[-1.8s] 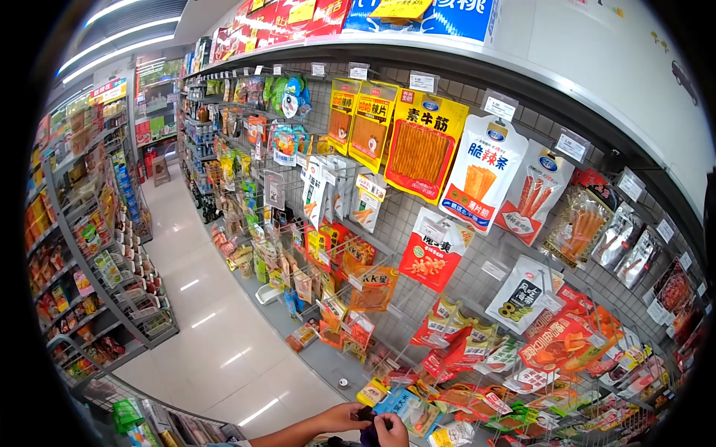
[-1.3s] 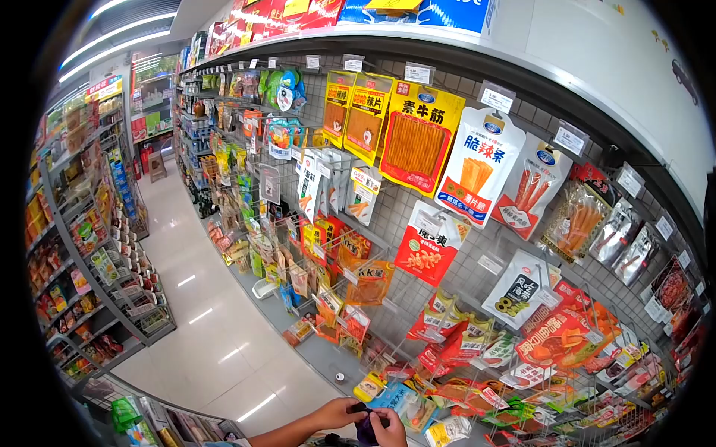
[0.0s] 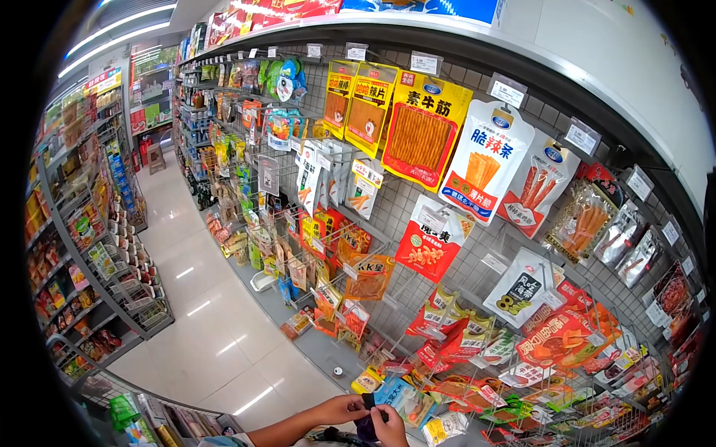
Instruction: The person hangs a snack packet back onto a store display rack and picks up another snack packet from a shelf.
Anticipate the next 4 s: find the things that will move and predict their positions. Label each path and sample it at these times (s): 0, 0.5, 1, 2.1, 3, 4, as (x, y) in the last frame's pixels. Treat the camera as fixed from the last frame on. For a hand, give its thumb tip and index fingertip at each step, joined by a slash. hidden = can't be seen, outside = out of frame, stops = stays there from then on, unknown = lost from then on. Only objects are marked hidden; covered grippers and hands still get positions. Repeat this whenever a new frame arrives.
purple cloth pouch with black strap: (367, 422) (366, 422) (364, 423) (355, 422) (263, 363) (189, 259)
left hand: (366, 414)/(366, 412) (366, 414)/(364, 411) (365, 408)/(362, 410) (356, 409)/(356, 413) (263, 345)/(263, 350) (188, 243)/(192, 255)
right hand: (372, 409)/(373, 410) (372, 407)/(373, 411) (371, 408)/(369, 411) (365, 405)/(364, 406) (268, 348)/(271, 349) (191, 247)/(188, 253)

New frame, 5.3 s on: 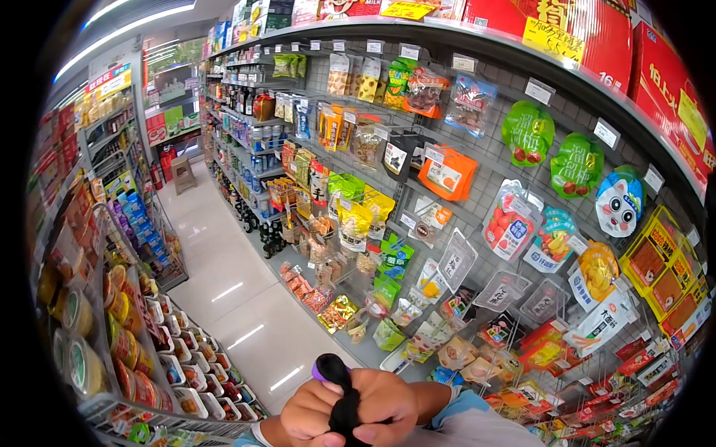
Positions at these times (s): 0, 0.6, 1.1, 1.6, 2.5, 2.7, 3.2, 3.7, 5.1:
purple cloth pouch with black strap: (339, 391) (322, 232) (328, 200) (331, 185) (330, 197) (333, 185) (337, 220) hidden (342, 214)
left hand: (332, 439)/(339, 434) (307, 243)/(310, 262) (310, 218)/(300, 227) (320, 178)/(324, 183) (300, 196)/(312, 201) (312, 145)/(317, 151) (390, 89)/(379, 80) (394, 95)/(388, 93) (384, 87)/(388, 93)
right hand: (363, 437)/(376, 429) (330, 242)/(336, 262) (299, 197)/(293, 206) (321, 200)/(318, 201) (329, 192)/(335, 194) (339, 206)/(342, 205) (336, 206)/(335, 208) (332, 202)/(331, 205) (338, 200)/(334, 204)

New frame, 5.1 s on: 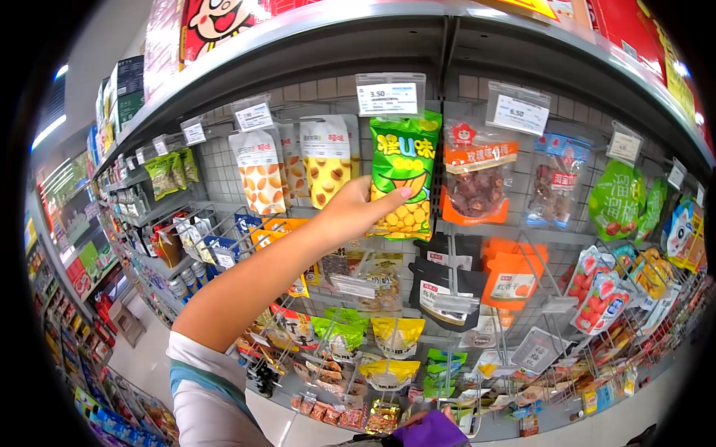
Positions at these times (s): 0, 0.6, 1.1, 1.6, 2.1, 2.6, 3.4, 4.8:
green snack packet with cartoon mouth: (403, 177) (399, 189) (424, 322) (382, 381) (346, 380) (328, 389) (298, 421) outside
purple cloth pouch with black strap: (431, 431) (430, 444) (437, 439) outside (341, 444) (293, 441) outside outside
left hand: (408, 194)/(403, 195) (400, 210)/(404, 200) (407, 355)/(417, 332) (368, 407)/(375, 383) (310, 412)/(319, 420) (280, 406)/(287, 414) (278, 446)/outside outside
right hand: (405, 414)/(401, 417) (412, 421)/(407, 426) (444, 394)/(443, 383) (381, 429)/(385, 419) (339, 417)/(341, 413) (302, 420)/(310, 414) outside outside

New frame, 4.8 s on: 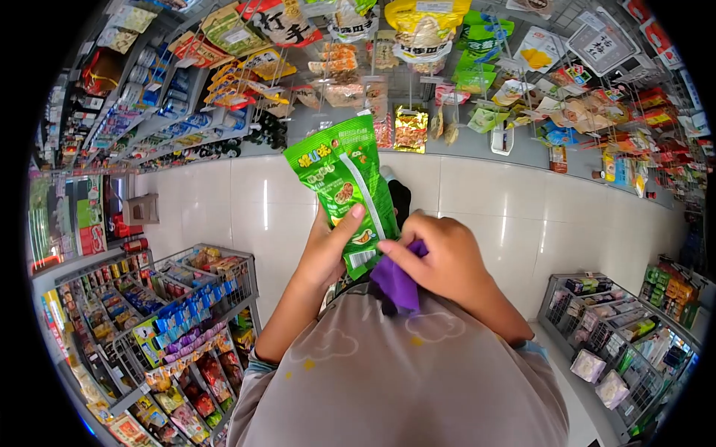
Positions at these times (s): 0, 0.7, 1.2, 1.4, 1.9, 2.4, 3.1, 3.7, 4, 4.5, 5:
green snack packet with cartoon mouth: (349, 193) (387, 226) (389, 233) (395, 227) (397, 230) (422, 228) (377, 217) (380, 223) (386, 231) (407, 234) (417, 230)
purple cloth pouch with black strap: (398, 279) (406, 305) (407, 309) (407, 306) (414, 306) (428, 307) (420, 308) (414, 309) (417, 310) (436, 314) (448, 317)
left hand: (358, 203)/(364, 188) (361, 223)/(377, 212) (361, 219)/(381, 222) (357, 226)/(378, 227) (383, 237)/(383, 231) (409, 235)/(407, 225) (356, 220)/(364, 223) (361, 226)/(372, 230) (369, 232)/(379, 235) (390, 234)/(400, 238) (403, 232)/(408, 237)
right hand: (384, 251)/(414, 244) (382, 279)/(381, 263) (386, 282)/(387, 267) (387, 277)/(387, 263) (395, 274)/(399, 270) (419, 275)/(419, 270) (409, 284)/(420, 279) (402, 286)/(413, 281) (403, 285)/(416, 281) (423, 290)/(436, 286) (438, 295)/(446, 288)

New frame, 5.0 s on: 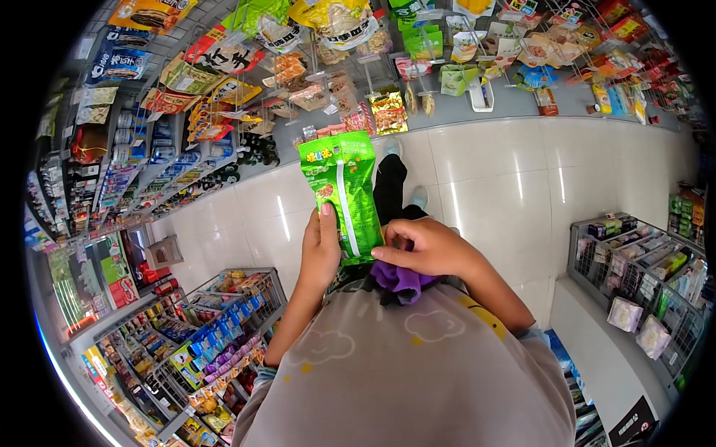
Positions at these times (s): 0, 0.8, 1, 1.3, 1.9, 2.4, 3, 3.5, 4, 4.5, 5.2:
green snack packet with cartoon mouth: (343, 198) (327, 195) (322, 192) (305, 177) (250, 190) (234, 205) (232, 211) (241, 213) stops
purple cloth pouch with black strap: (401, 280) (384, 272) (380, 267) (362, 254) (281, 254) (263, 267) (261, 269) (267, 274) (270, 271) (268, 277) (262, 277)
left hand: (323, 202)/(344, 208) (309, 200)/(330, 204) (305, 197)/(325, 205) (286, 181)/(310, 184) (234, 197)/(261, 193) (224, 213)/(243, 203) (222, 214)/(233, 207) (234, 217)/(242, 203) (243, 222)/(240, 202) stops
right hand: (378, 258)/(396, 251) (362, 250)/(382, 245) (358, 245)/(377, 241) (340, 231)/(363, 229) (259, 234)/(282, 224) (246, 245)/(263, 234) (245, 247)/(262, 237) (252, 251)/(266, 239) (254, 253)/(267, 239) (248, 258)/(263, 241) (240, 255)/(257, 244)

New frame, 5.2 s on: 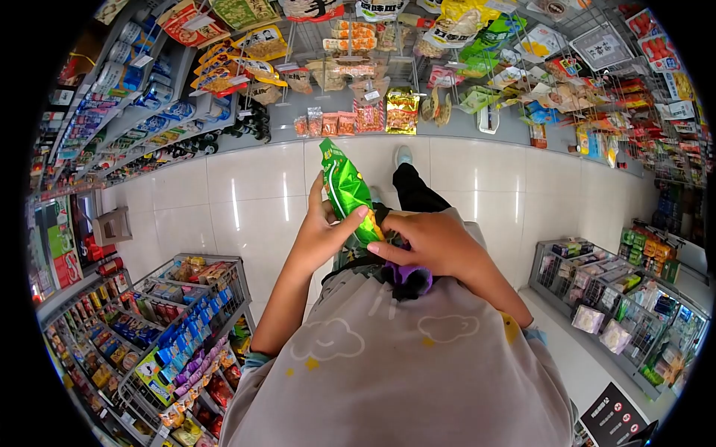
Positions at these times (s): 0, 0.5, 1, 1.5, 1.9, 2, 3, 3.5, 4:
green snack packet with cartoon mouth: (349, 193) (347, 198) (345, 204) (344, 205) (341, 205) (341, 206) (332, 208) stops
purple cloth pouch with black strap: (411, 279) (407, 285) (403, 291) (403, 291) stops
left hand: (361, 210)/(330, 175) (356, 213)/(326, 176) (351, 219)/(322, 178) (350, 220)/(321, 180) (350, 221)/(320, 180) (349, 221)/(320, 181) (337, 215)/(314, 185) stops
right hand: (376, 250)/(388, 235) (376, 253)/(388, 239) (373, 259)/(386, 245) (373, 260)/(387, 249) (373, 259)/(389, 250) (371, 260)/(389, 250) (364, 271)/(384, 255) unknown

